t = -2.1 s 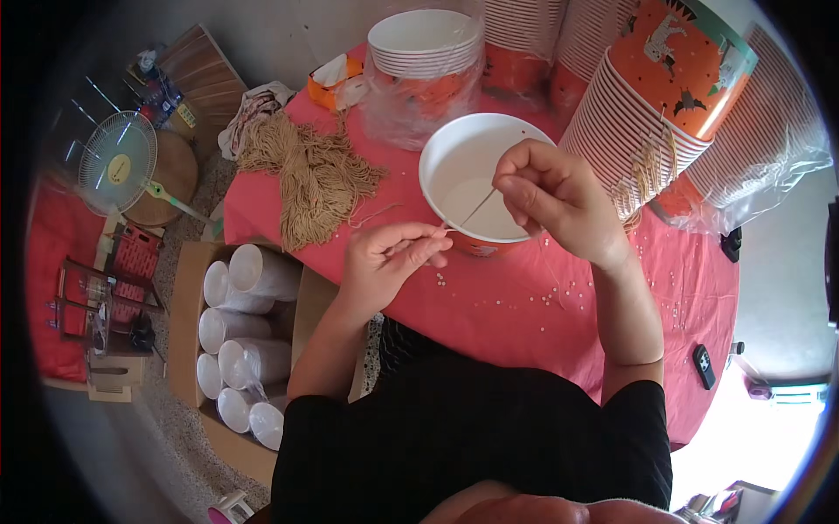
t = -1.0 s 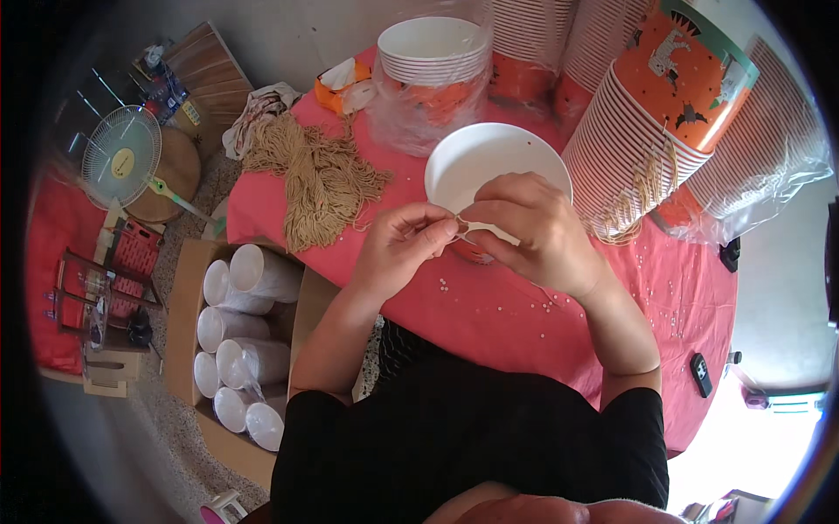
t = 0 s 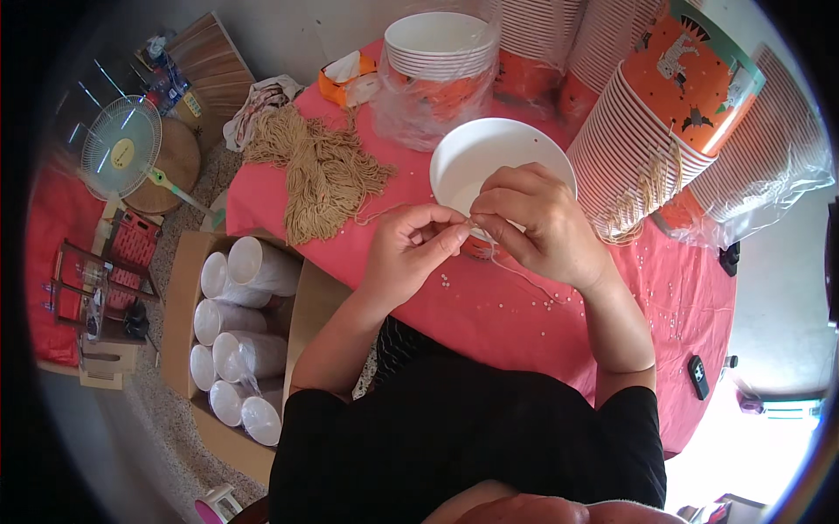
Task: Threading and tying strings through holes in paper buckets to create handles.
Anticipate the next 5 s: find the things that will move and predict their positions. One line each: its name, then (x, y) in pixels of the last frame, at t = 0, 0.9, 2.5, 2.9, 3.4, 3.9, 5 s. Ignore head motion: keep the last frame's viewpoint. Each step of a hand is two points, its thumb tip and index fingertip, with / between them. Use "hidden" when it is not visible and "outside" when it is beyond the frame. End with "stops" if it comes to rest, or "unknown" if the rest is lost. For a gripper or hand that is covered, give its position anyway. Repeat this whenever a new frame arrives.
piece of tan twine: (482, 237) (482, 243) (471, 229) (471, 223) (483, 215) (489, 228) (478, 233)
left hand: (466, 232)/(466, 225) (465, 233)/(460, 230) (453, 228)/(460, 219) (459, 224)/(462, 217) (469, 217)/(469, 207) (470, 224)/(468, 218) (465, 231)/(467, 221)
right hand: (487, 226)/(488, 217) (480, 227)/(487, 233) (478, 231)/(482, 218) (483, 230)/(491, 220) (494, 222)/(495, 216) (494, 220)/(490, 215) (493, 243)/(501, 233)

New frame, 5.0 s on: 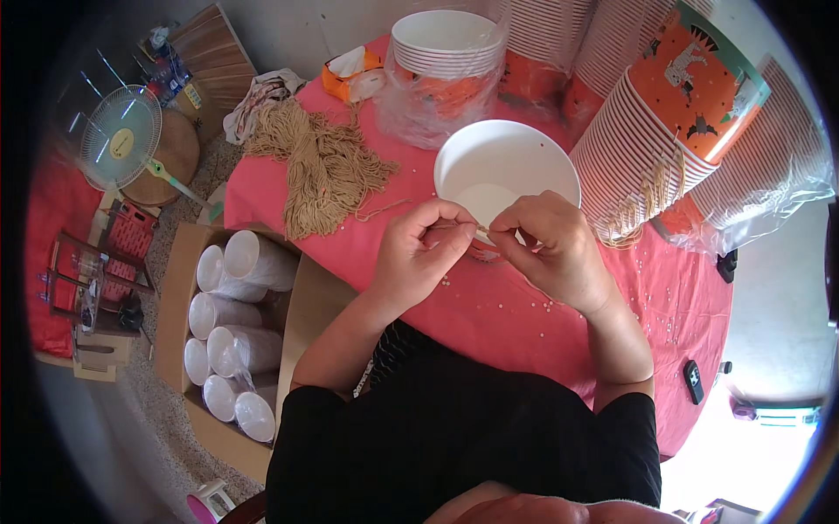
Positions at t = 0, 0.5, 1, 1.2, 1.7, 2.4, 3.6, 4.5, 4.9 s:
piece of tan twine: (482, 232) (484, 237) (487, 229) (486, 229) (489, 231) (493, 229) (483, 218) (533, 186) (536, 188)
left hand: (470, 230)/(471, 220) (473, 232)/(474, 222) (474, 232)/(477, 222) (475, 231)/(477, 224) (476, 231)/(476, 225) (473, 227)/(473, 223) (469, 225)/(468, 217) (453, 227)/(453, 214) (468, 233)/(469, 220)
right hand: (498, 243)/(507, 232) (495, 243)/(503, 233) (494, 241)/(500, 229) (500, 237)/(499, 230) (505, 243)/(512, 234) (518, 243)/(521, 238) (506, 238)/(508, 218) (587, 168)/(590, 162) (581, 172)/(591, 164)

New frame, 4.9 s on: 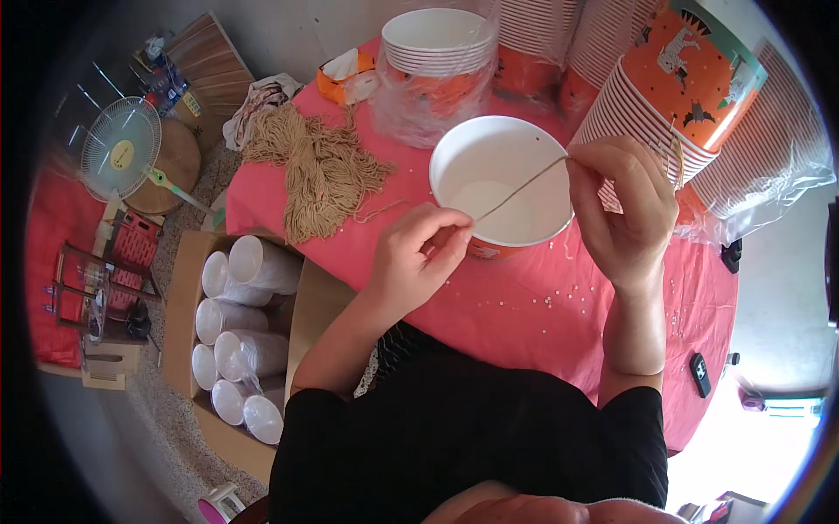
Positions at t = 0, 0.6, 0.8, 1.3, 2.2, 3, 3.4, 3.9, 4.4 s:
orange printed paper bucket: (502, 186) (506, 185) (506, 181) (479, 174) (482, 173) (482, 173) (477, 169) (512, 165) (522, 174)
piece of tan twine: (527, 183) (539, 190) (540, 181) (523, 165) (502, 133) (452, 191) (475, 198) (512, 174) (519, 164)
left hand: (463, 231)/(462, 219) (472, 244)/(472, 227) (495, 258)/(496, 232) (426, 142)/(427, 131) (412, 217)/(417, 210) (463, 217)/(465, 217) (484, 233)/(482, 207) (457, 245)/(468, 234) (452, 260)/(472, 251)
right hand: (572, 165)/(580, 157) (588, 168)/(598, 159) (591, 168)/(596, 154) (550, 187)/(549, 162) (560, 124)/(560, 112) (487, 215)/(484, 209) (523, 193)/(524, 188) (540, 228)/(542, 222) (529, 250)/(532, 242)

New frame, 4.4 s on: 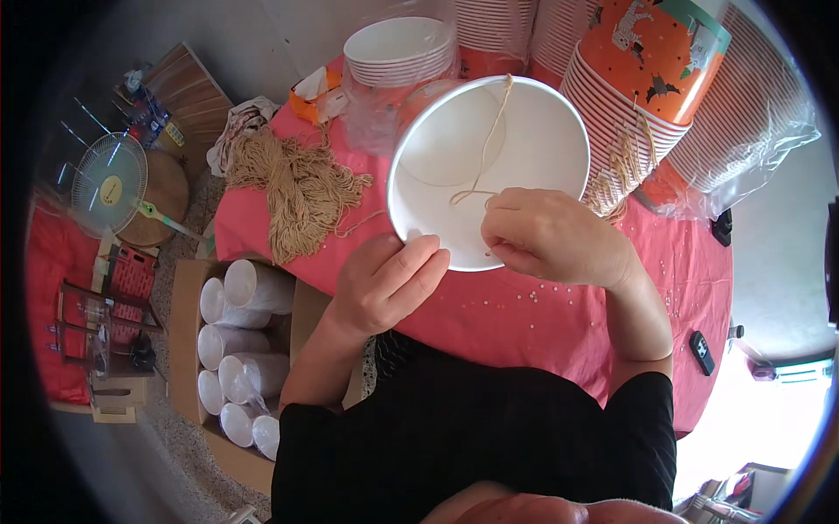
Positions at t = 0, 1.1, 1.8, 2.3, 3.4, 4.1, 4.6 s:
orange printed paper bucket: (486, 173) (485, 174) (469, 175) (466, 182) stops
piece of tan twine: (482, 164) (482, 164) (459, 205) (442, 201) (459, 200) (444, 213) (441, 221)
left hand: (426, 265)/(443, 254) (435, 219)/(422, 204) (368, 200)/(365, 192) (431, 204)/(428, 197) (434, 222)/(438, 210) (440, 220)/(442, 211) (437, 223)/(434, 217)
right hand: (502, 247)/(503, 239) (478, 232)/(476, 221) (495, 198)/(492, 197) (468, 203)/(466, 194) (486, 197)/(489, 188) (457, 214)/(456, 209) (450, 216)/(453, 222)

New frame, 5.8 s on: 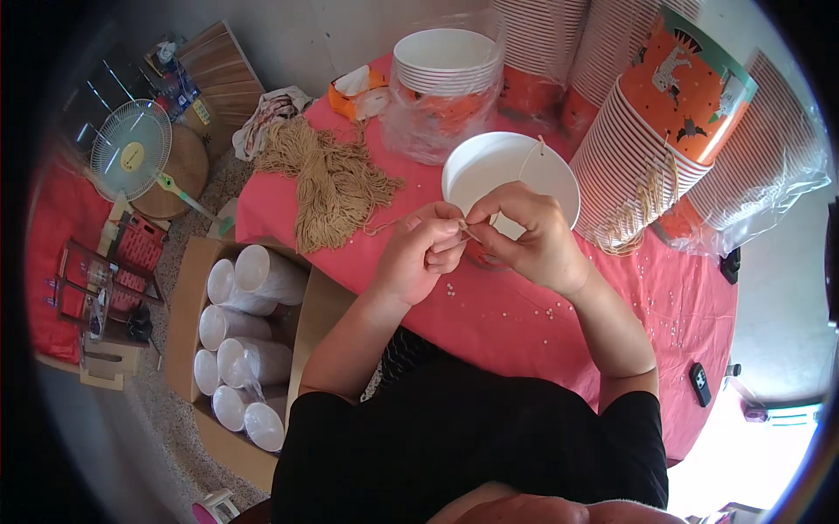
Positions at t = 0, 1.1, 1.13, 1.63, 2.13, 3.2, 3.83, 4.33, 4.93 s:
orange printed paper bucket: (509, 198) (509, 198) (509, 198) (501, 202) (499, 203) (512, 221) (631, 121) (730, 63) (685, 83)
piece of tan twine: (465, 228) (487, 212) (487, 212) (485, 225) (509, 210) (511, 220) (637, 171) (744, 132) (696, 136)
left hand: (452, 224)/(456, 223) (461, 237)/(466, 230) (460, 237)/(466, 230) (477, 236)/(474, 228) (460, 239)/(457, 233) (439, 208)/(434, 193) (458, 196)/(461, 186) (463, 209)/(465, 201) (463, 214)/(466, 208)
right hand: (481, 231)/(476, 222) (512, 215)/(517, 203) (512, 216)/(517, 204) (502, 253)/(501, 224) (554, 224)/(551, 194) (590, 284)/(586, 250) (759, 91)/(745, 69) unknown

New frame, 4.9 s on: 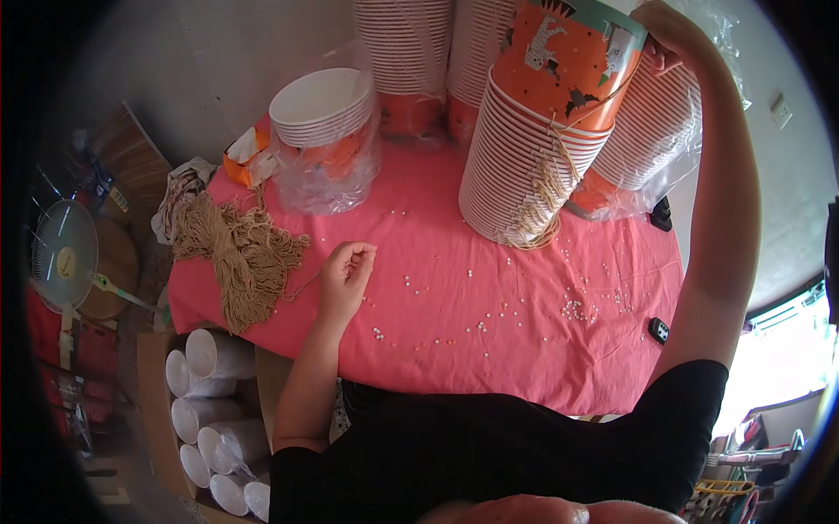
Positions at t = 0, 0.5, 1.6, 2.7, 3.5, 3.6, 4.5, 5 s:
piece of tan twine: (590, 109) (568, 159) hidden hidden hidden hidden hidden hidden
clear plastic wrapping: (325, 183) (325, 183) (325, 183) (339, 183) (359, 199) (362, 198) (363, 187) (350, 184)
short stack of orange paper buckets: (326, 139) (326, 139) (320, 139) (334, 145) (347, 141) (349, 141) stops
orange paper bucket with white interior: (320, 98) (320, 98) (310, 99) (323, 101) (341, 102) (343, 101) (340, 97) (336, 92)
left hand: (372, 255)/(373, 248) (374, 256)/(375, 251) (379, 255)/(380, 250) (290, 142)/(261, 131) (297, 160)/(299, 150) (300, 158)/(303, 153) (374, 181)/(328, 147) (378, 193)/(358, 146)
right hand: (639, 30)/(645, 47) (638, 15)/(646, 35) (329, 106)/(332, 102) (365, 80)/(366, 76) (394, 150)/(400, 127) (396, 147)/(406, 125) (360, 117)/(356, 106) (348, 119)/(347, 112)

